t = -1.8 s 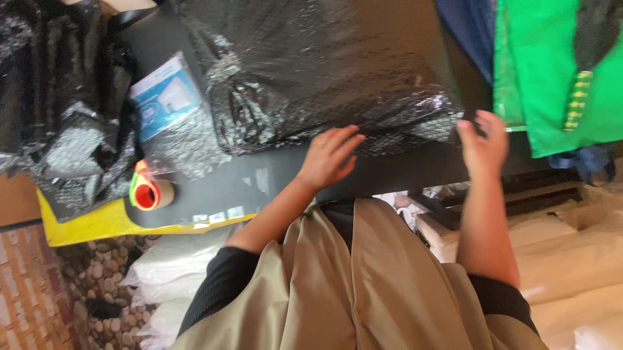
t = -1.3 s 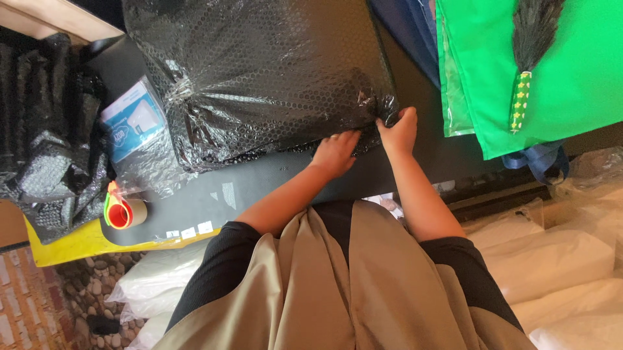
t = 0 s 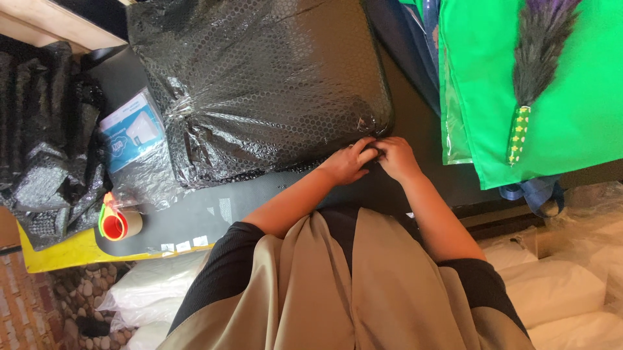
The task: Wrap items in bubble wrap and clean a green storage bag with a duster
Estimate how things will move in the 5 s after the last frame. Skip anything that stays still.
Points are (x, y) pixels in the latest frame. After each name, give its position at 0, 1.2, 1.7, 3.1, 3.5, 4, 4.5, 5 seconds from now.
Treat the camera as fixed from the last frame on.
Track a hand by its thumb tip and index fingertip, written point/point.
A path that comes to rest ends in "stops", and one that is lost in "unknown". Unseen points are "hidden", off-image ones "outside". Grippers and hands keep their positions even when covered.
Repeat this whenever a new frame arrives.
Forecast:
black bubble-wrapped package: (263, 83) (271, 82) (267, 83) (260, 115) (263, 115) (271, 113) (264, 114) (254, 109)
clear tape strip: hidden hidden hidden hidden (166, 250) (180, 260) (153, 269) (337, 188)
left hand: (367, 171)/(379, 152) (364, 135)/(364, 117) (309, 154)/(307, 143) (154, 261)/(146, 260) (149, 244)/(149, 245) (152, 276)/(153, 272) (139, 278)/(134, 280) (330, 183)/(330, 176)
right hand: (378, 156)/(373, 148) (371, 131)/(391, 96) (364, 132)/(378, 111) (350, 156)/(359, 143) (357, 154)/(364, 141) (355, 155)/(364, 140) (348, 161)/(361, 145) (345, 164)/(359, 148)

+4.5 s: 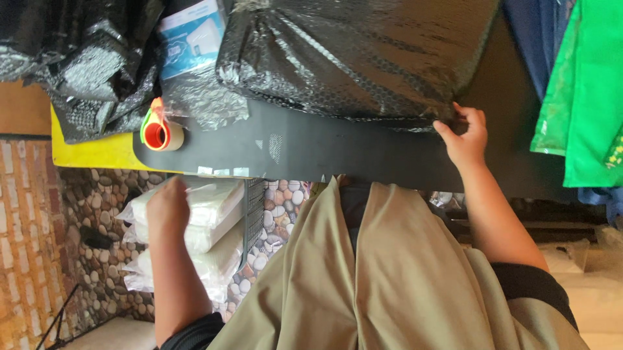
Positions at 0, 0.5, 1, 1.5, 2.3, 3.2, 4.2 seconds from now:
black bubble-wrapped package: (360, 49) (362, 35) (372, 23) (370, 24) (379, 20) (366, 38) (390, 79)
clear tape strip: (195, 190) (415, 149) (429, 88) (429, 88) (440, 90) (423, 116) hidden
left hand: (184, 193)/(180, 193) (421, 139)/(429, 130) (415, 126)/(433, 100) (419, 116)/(432, 100) (443, 129)/(448, 120) (334, 161)/(337, 156) (298, 122)/(273, 108)
right hand: (434, 123)/(454, 109) (434, 124)/(456, 110) (436, 124)/(457, 108) (438, 123)/(459, 108) (436, 125)/(457, 108) (500, 53)/(527, 38) (392, 187)/(395, 184)

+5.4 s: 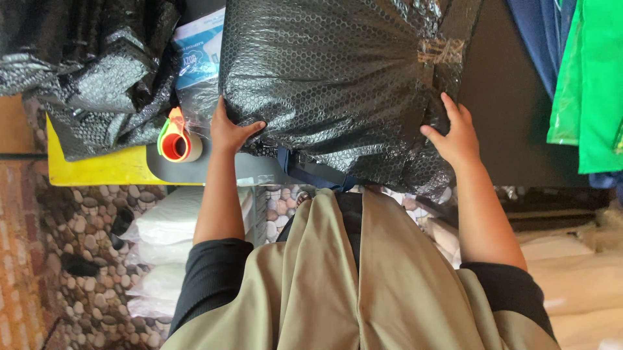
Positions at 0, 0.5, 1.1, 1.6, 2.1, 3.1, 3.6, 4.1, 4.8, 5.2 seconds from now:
black bubble-wrapped package: (341, 83) (361, 76) (375, 70) (367, 72) (365, 61) (371, 68) (367, 67) (366, 64) (364, 71) (364, 74)
navy blue fabric bag: (313, 173) (347, 172) (347, 172) (358, 126) (367, 114) hidden hidden hidden hidden hidden
left hand: (264, 127)/(219, 95) (319, 159)/(312, 121) (292, 83)/(297, 73) (321, 90)/(324, 76) (348, 85)/(348, 70) (359, 149)/(368, 135) (361, 153)/(379, 138) (361, 152)/(377, 136) (342, 149)/(343, 140) (345, 165)/(346, 154)
right hand: (421, 129)/(443, 93) (453, 136)/(462, 107) (546, 109)/(563, 110) (395, 179)/(382, 175) (390, 102)/(405, 103) (471, 80)/(432, 79) (463, 140)/(445, 131) (459, 122)/(448, 123) (432, 141)/(432, 143) (374, 142)/(366, 134)

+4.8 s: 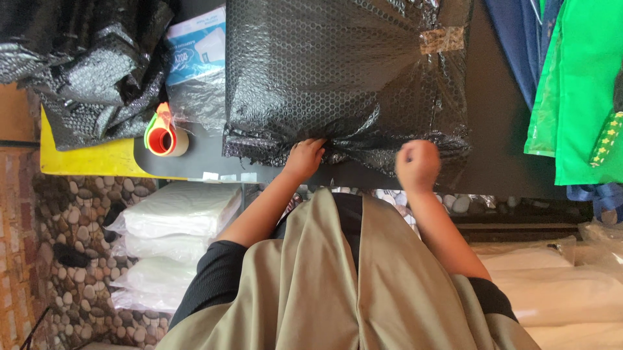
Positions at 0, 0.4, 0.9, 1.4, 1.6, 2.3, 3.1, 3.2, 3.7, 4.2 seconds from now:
black bubble-wrapped package: (346, 76) (346, 79) (345, 80) (347, 74) (350, 74) (348, 64) (350, 69) (350, 69) (343, 71) (325, 87)
left hand: (324, 151)/(325, 142) (326, 167)/(327, 156) (326, 153)/(324, 152) (328, 141)/(329, 136) (327, 139)/(328, 137) (335, 136)/(332, 130) (334, 118)/(328, 112) (334, 118)/(329, 111) (189, 156)/(189, 154) (193, 193)/(190, 186)
right hand: (408, 147)/(407, 149) (351, 146)/(345, 137) (355, 158)/(345, 141) (349, 153)/(349, 140) (359, 148)/(358, 144) (362, 116)/(364, 114) (343, 157)/(335, 135) (346, 154)/(341, 128) (336, 148)/(332, 121) (324, 144)/(327, 117)

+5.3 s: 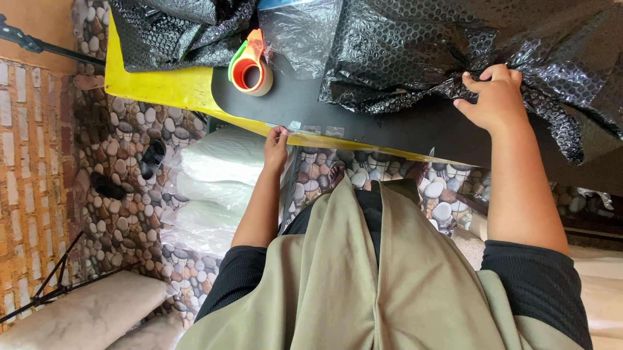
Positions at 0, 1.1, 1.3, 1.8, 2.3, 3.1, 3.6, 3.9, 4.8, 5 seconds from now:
black bubble-wrapped package: (477, 49) (507, 44) (508, 37) (519, 13) (533, 8) (532, 3) (526, 1) outside (496, 27) (496, 33)
clear tape strip: (300, 134) (318, 165) (384, 143) (452, 83) (457, 76) (461, 73) (459, 71) (473, 62) (464, 83) (464, 83)
left hand: (286, 130)/(285, 131) (310, 163)/(310, 163) (386, 139)/(381, 129) (463, 89)/(464, 75) (463, 93)/(459, 71) (465, 111)/(485, 95) (449, 124)/(471, 92) (447, 132)/(461, 106) (338, 98)/(333, 93) (347, 97)/(344, 87)
right hand: (456, 101)/(461, 82) (491, 100)/(469, 80) (499, 100)/(474, 77) (487, 87)/(485, 66) (486, 69)/(488, 64) (489, 58)/(491, 58) (500, 62)/(511, 48) (473, 100)/(479, 59) (371, 127)/(371, 99) (369, 122)/(370, 95)

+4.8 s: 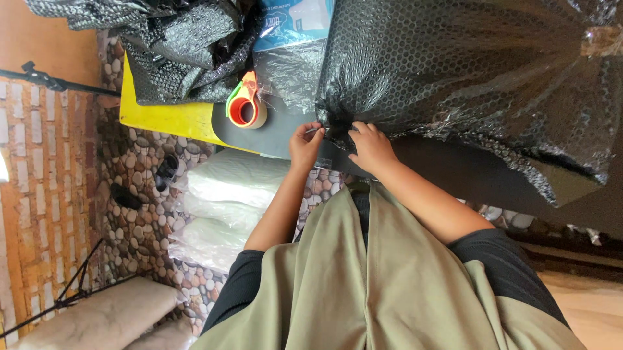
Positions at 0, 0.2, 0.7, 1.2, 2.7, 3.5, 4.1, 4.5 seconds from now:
black bubble-wrapped package: (467, 70) (466, 77) (466, 80) (465, 72) (468, 71) (460, 75) (437, 80) (436, 84)
left hand: (323, 130)/(318, 125) (330, 131)/(327, 122) (329, 147)/(338, 119) (334, 122)/(334, 119) (338, 97)/(314, 85) (307, 100)/(306, 92) (296, 163)/(296, 156) (295, 159)/(294, 158)
right hand: (351, 160)/(351, 133) (351, 155)/(350, 130) (344, 145)/(343, 146) (332, 127)/(342, 110) (348, 106)/(352, 107) (353, 132)/(343, 101) stops

